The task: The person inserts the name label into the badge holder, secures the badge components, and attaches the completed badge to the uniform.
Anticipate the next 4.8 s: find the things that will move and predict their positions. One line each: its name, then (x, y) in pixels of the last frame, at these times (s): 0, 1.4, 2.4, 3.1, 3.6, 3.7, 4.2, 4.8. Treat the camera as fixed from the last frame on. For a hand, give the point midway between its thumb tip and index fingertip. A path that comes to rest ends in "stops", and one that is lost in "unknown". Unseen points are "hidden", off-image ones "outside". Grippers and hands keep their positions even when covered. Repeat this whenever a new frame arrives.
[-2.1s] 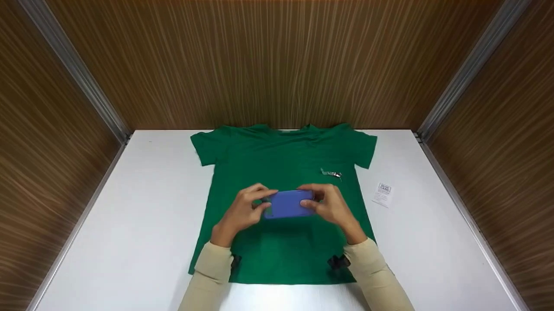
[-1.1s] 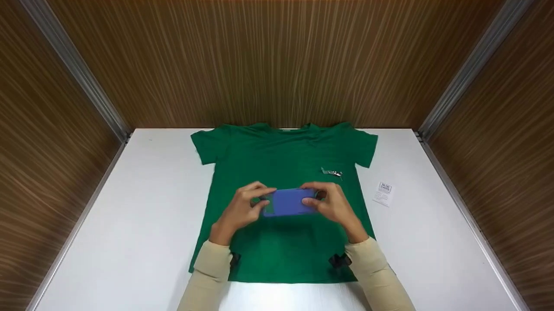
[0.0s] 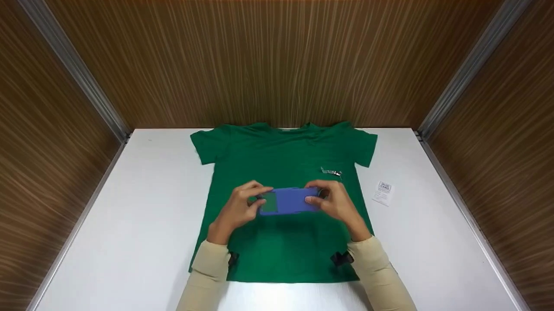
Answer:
blue badge holder frame with clear window: (279, 201) (272, 200) (268, 198) stops
solid blue badge back plate: (297, 200) (303, 199) (308, 196) (312, 195) (313, 198) stops
left hand: (274, 192) (269, 191) (264, 188) stops
right hand: (309, 192) (314, 190) (321, 187) (324, 187) stops

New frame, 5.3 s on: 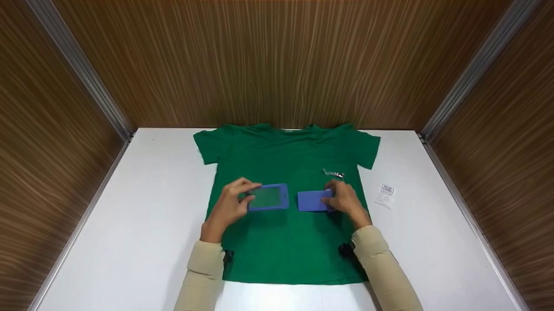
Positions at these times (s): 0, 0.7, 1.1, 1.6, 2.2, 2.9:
right hand: (328, 191) (328, 192) (329, 191) (331, 189) (340, 184) (366, 178)

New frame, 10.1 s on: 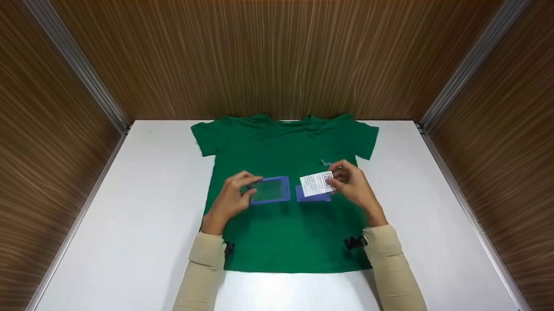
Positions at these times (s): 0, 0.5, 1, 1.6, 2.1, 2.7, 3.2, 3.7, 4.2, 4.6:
blue badge holder frame with clear window: (268, 190) (271, 190) (271, 191) (274, 192) (276, 193) (280, 194) stops
white printed name label: (318, 183) (313, 183) (311, 182) (303, 186) (299, 188) (294, 191) (292, 193) (289, 194) stops
left hand: (265, 181) (266, 182) (267, 182) (270, 183) (273, 184) (276, 185) (278, 187) stops
right hand: (333, 174) (328, 174) (326, 173) (318, 177) (315, 179) (310, 182) (307, 184) (304, 185) stops

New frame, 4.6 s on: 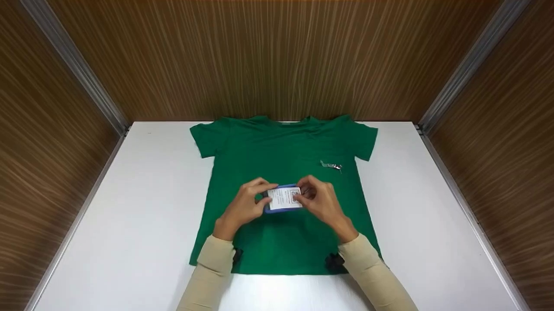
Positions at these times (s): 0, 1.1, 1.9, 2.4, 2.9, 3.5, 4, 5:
white printed name label: (284, 198) (281, 199) (273, 193) stops
left hand: (280, 190) (279, 190) (271, 185) stops
right hand: (300, 189) (297, 191) (310, 182) (315, 182) (319, 183) (319, 189) stops

